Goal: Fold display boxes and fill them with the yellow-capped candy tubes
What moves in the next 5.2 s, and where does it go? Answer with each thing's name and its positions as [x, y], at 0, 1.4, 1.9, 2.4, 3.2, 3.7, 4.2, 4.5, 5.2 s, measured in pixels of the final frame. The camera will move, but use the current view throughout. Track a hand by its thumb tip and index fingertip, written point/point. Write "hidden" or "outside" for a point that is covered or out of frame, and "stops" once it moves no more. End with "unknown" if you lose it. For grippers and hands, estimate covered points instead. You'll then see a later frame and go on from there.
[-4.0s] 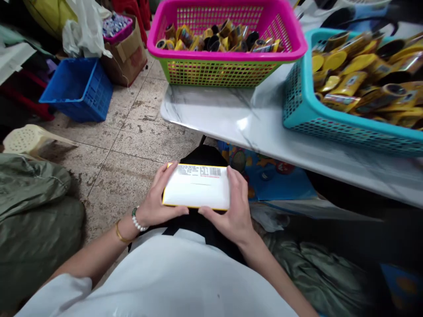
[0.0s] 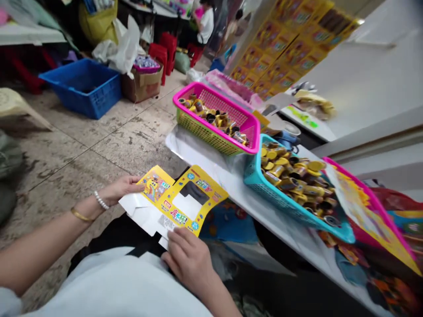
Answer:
yellow display box: [175, 203] [145, 220] [153, 247] [191, 221] [185, 226] [183, 195] [179, 208] [213, 264] [190, 213]
right hand: [168, 252]/[165, 245] [160, 265]/[152, 238] [248, 304]/[179, 239] [222, 209]/[218, 196] [215, 204]/[207, 189] [205, 199]/[202, 190] [204, 219]/[205, 206] [305, 215]/[271, 212] [201, 219]/[197, 194]

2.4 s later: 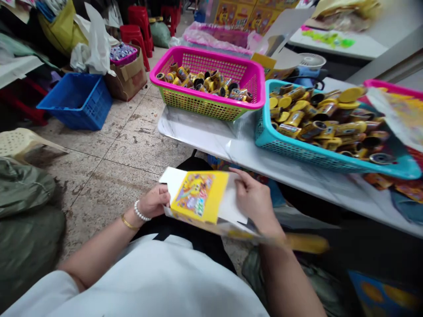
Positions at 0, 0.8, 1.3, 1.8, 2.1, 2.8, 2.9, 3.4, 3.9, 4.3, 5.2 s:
yellow display box: [205, 201] [193, 208] [179, 179] [175, 192] [230, 238] [201, 194] [198, 200] [194, 197] [192, 197] [185, 209] [184, 204]
right hand: [235, 182]/[228, 170] [221, 178]/[208, 166] [208, 177]/[197, 168] [210, 197]/[201, 184] [333, 161]/[288, 170] [214, 197]/[206, 173] [206, 197]/[200, 182] [196, 184]/[188, 178] [188, 179]/[186, 173] [194, 173]/[189, 173] [199, 201]/[217, 171]

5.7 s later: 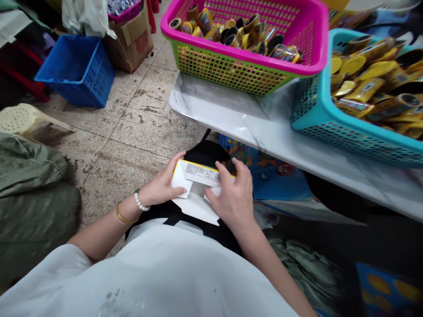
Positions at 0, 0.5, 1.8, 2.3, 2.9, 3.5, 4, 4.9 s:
yellow display box: [198, 187] [206, 180] [199, 189] [196, 185] [199, 178] [202, 173] [201, 182] [202, 188]
left hand: [187, 192]/[184, 153] [175, 167]/[173, 152] [197, 220]/[198, 186] [187, 214]/[188, 187] [192, 199]/[189, 176] [195, 191]/[193, 169] [190, 201]/[193, 183] [185, 189]/[192, 171]
right hand: [209, 187]/[216, 165] [233, 216]/[243, 171] [202, 208]/[208, 189] [199, 208]/[203, 189] [201, 196]/[204, 182] [206, 191]/[211, 181] [210, 169]/[204, 167] [221, 179]/[217, 174]

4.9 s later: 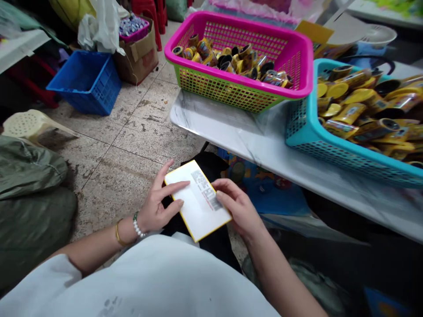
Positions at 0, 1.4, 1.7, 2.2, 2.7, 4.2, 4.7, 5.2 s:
yellow display box: [198, 200] [225, 124] outside outside stops
right hand: [217, 192]/[214, 186] [282, 151]/[291, 104] [304, 20]/outside outside unknown

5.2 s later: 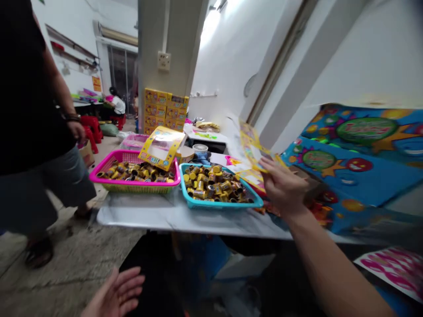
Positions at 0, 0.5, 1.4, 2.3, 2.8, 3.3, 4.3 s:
yellow display box: [258, 157] [127, 276] [148, 301] outside outside outside [122, 282]
right hand: [262, 175]/[256, 166] [189, 268]/[195, 239] [180, 297]/[169, 293] [181, 232]/[177, 229] unknown

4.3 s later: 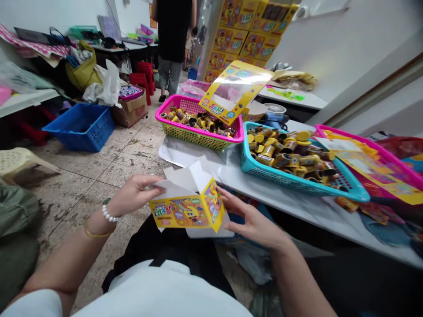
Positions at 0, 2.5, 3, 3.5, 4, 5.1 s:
yellow display box: [188, 203] [197, 228] [183, 230] [180, 233] [192, 223] [185, 210]
right hand: [223, 224]/[217, 187] [210, 230]/[196, 209] [199, 232]/[182, 211] [196, 237]/[183, 207] [205, 246]/[219, 207] [202, 217]/[207, 196]

